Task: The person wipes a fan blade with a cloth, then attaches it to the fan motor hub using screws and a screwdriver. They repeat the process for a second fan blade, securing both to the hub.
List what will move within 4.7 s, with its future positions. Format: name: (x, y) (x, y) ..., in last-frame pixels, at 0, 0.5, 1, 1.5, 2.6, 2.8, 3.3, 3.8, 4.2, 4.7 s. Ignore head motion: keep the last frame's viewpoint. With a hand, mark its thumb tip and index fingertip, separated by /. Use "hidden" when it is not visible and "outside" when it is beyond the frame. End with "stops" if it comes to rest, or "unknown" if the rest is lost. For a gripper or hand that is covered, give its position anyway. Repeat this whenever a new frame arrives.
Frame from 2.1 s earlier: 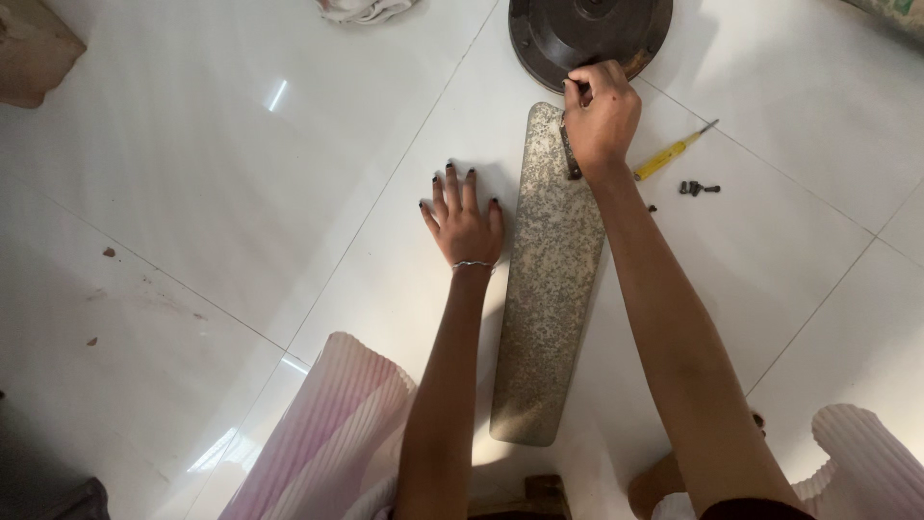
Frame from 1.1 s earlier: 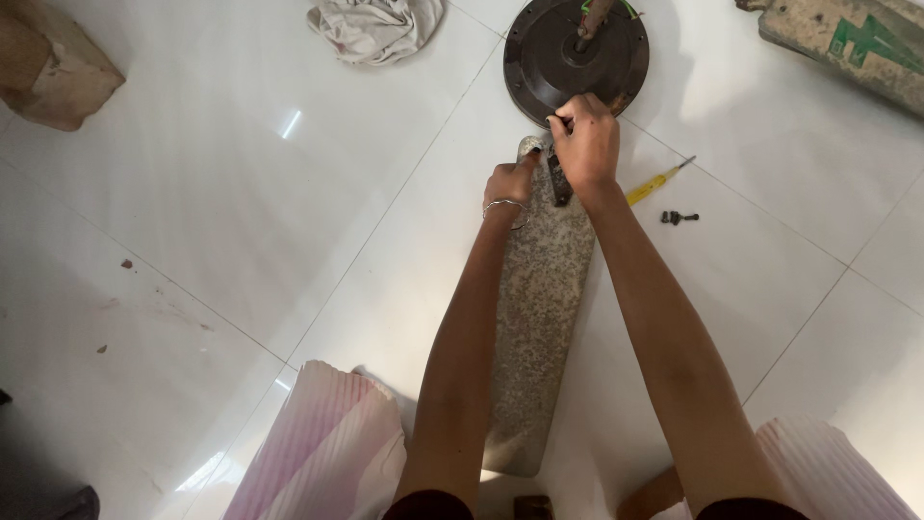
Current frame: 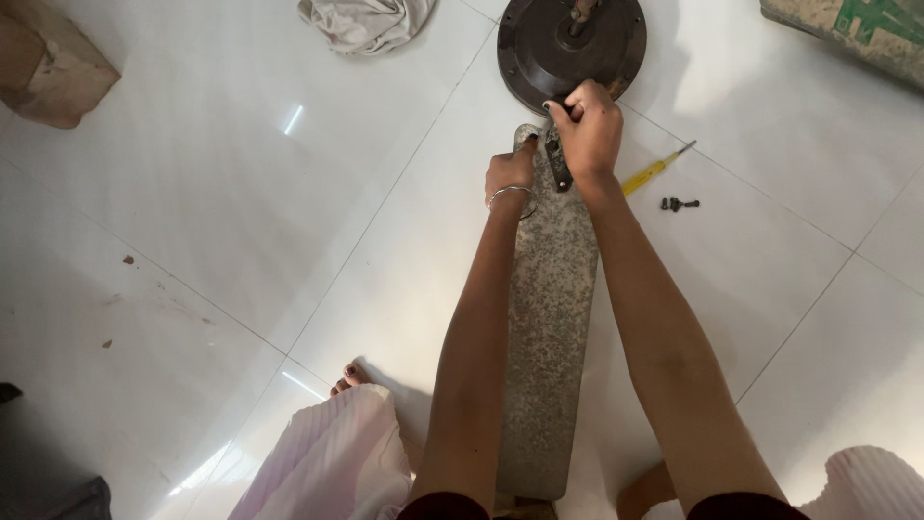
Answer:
speckled grey fan blade: (550, 306) (553, 304) (556, 301) (549, 296) (548, 292) (548, 292) (545, 284) stops
right hand: (552, 107)/(574, 109) (570, 100)/(564, 87) (571, 98)/(558, 93) (566, 102)/(554, 91) (552, 101)/(564, 101) (549, 97)/(567, 102) (556, 103)/(559, 93) (560, 108)/(563, 92) (550, 104)/(565, 89) (551, 102)/(565, 98)

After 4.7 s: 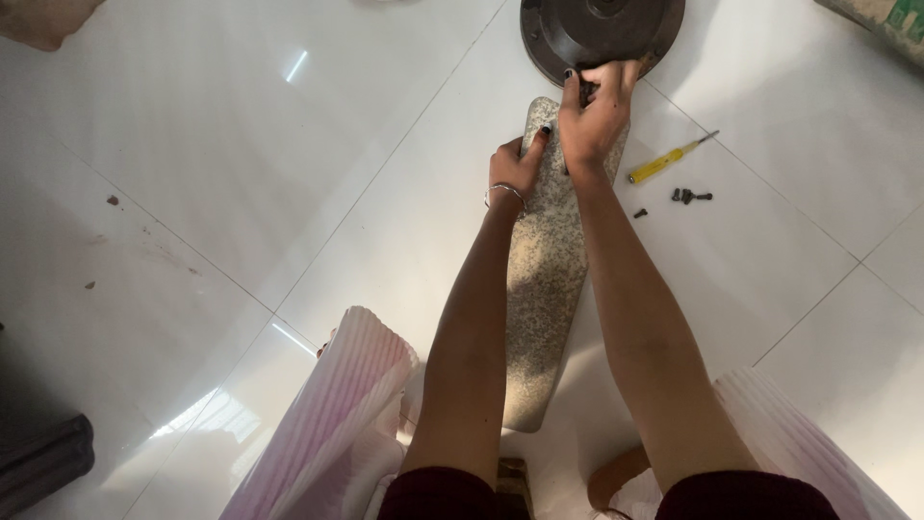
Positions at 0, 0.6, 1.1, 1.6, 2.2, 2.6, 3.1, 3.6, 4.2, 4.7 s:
speckled grey fan blade: (546, 266) (556, 269) (543, 268) (537, 267) (530, 272) (532, 287) (526, 277) stops
left hand: (546, 135)/(535, 165) (559, 171)/(540, 125) (603, 220)/(564, 153) (598, 228)/(582, 152) (593, 232)/(574, 154) (604, 232)/(579, 153) stops
right hand: (572, 82)/(587, 80) (577, 81)/(589, 75) (573, 78)/(588, 88) (567, 81)/(582, 70) (565, 93)/(564, 77) (567, 91)/(571, 82) (572, 97)/(569, 83) (571, 91)/(573, 79) (570, 88)/(584, 93) (575, 88)/(586, 90)

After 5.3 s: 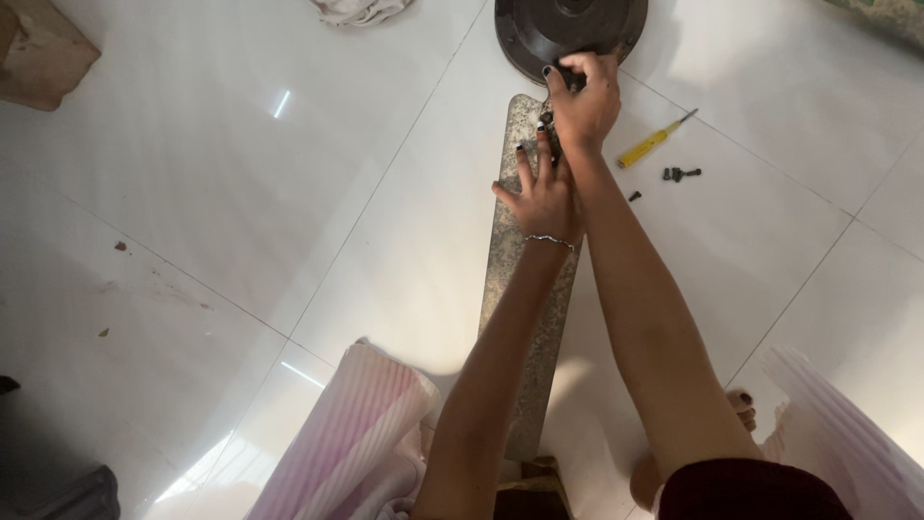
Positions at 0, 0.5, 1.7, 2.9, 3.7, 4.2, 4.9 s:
speckled grey fan blade: (528, 274) (541, 283) (545, 266) (556, 283) (569, 267) (543, 281) (543, 281)
small dark screw: (634, 196) (634, 196) hidden hidden (623, 170) (591, 83) (575, 77)
left hand: (592, 205)/(565, 149) (592, 213)/(566, 154) (599, 210)/(573, 152) (538, 212)/(526, 217) (546, 205)/(534, 217) (526, 208)/(514, 187) (519, 206)/(500, 167)
right hand: (552, 79)/(562, 73) (558, 90)/(561, 77) (605, 201)/(597, 188) (593, 213)/(587, 204) (624, 177)/(625, 163) (603, 90)/(590, 75) (578, 80)/(578, 72)

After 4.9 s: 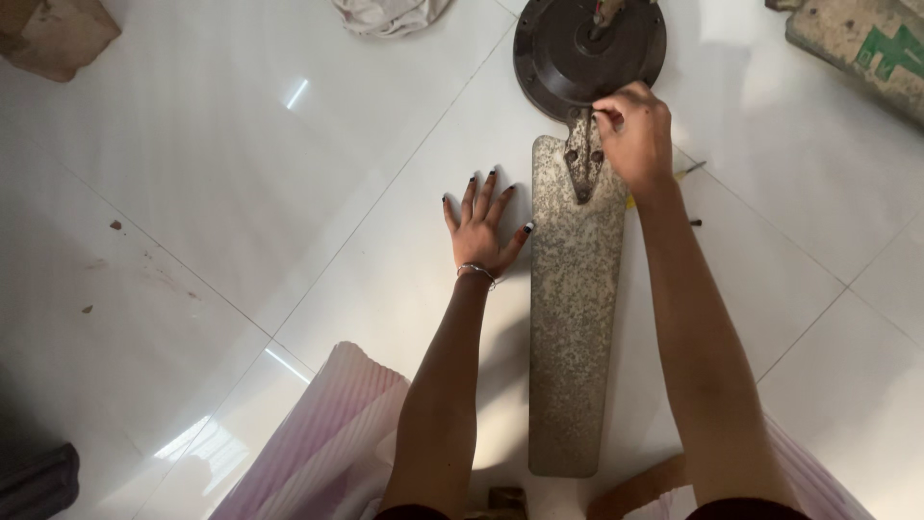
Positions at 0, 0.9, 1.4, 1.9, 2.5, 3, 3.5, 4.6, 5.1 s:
left hand: (526, 229)/(511, 188) (522, 229)/(508, 187) (522, 233)/(508, 189) (522, 235)/(508, 190) (500, 219)/(512, 187) stops

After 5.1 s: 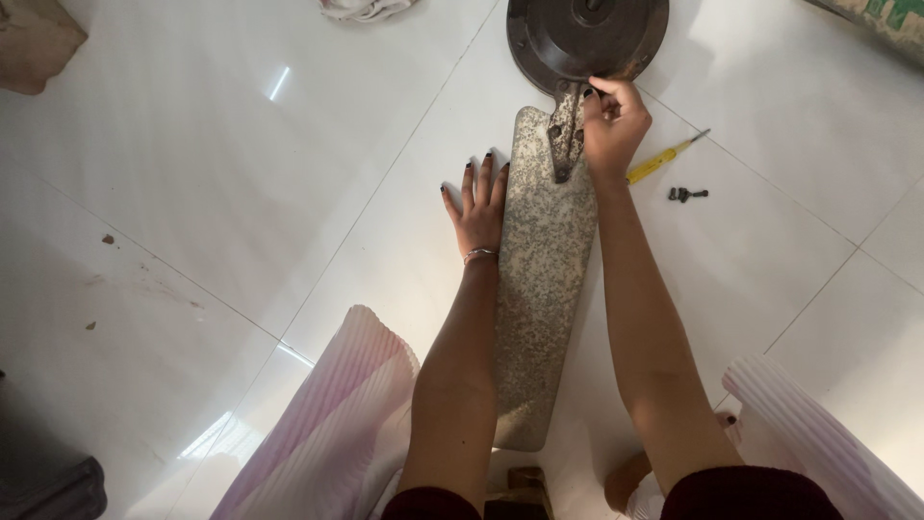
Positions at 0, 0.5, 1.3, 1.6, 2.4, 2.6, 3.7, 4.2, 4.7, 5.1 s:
left hand: (489, 201)/(505, 165) (487, 203)/(507, 166) (495, 203)/(506, 170) (492, 203)/(506, 169) (491, 203)/(506, 168) (488, 204)/(505, 167) (503, 201)/(506, 185) (502, 206)/(505, 195) stops
right hand: (590, 99)/(591, 85) (595, 97)/(597, 81) (589, 100)/(601, 98) (592, 103)/(596, 93) (588, 94)/(596, 95) (590, 100)/(590, 90) (594, 99)/(598, 84) (599, 100)/(604, 89) (594, 102)/(601, 100) (589, 94)/(601, 105)

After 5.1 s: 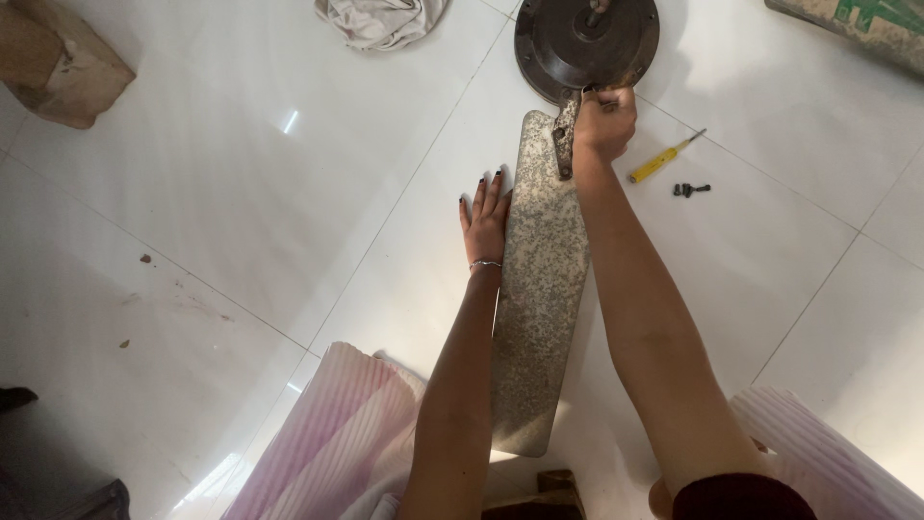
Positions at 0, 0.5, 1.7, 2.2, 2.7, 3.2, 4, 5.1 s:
speckled grey fan blade: (541, 282) (541, 282) (368, 180) outside stops
dark brown fan motor hub: (586, 38) (586, 38) (574, 38) (588, 58) (573, 52) (580, 55) (588, 47) (588, 47)
fan blade with green logo: (863, 20) (863, 20) (863, 20) (863, 20) (863, 20) (863, 20) (863, 20) outside
left hand: (505, 209)/(512, 194) (501, 210)/(510, 188) (467, 203)/(441, 172) (495, 231)/(471, 202) stops
right hand: (587, 93)/(599, 102) (589, 100)/(588, 85) (509, 111)/(516, 109) (417, 157)/(388, 134) (576, 118)/(592, 119) (589, 119)/(608, 114) (736, 83)/(745, 77) (816, 52)/(810, 46)

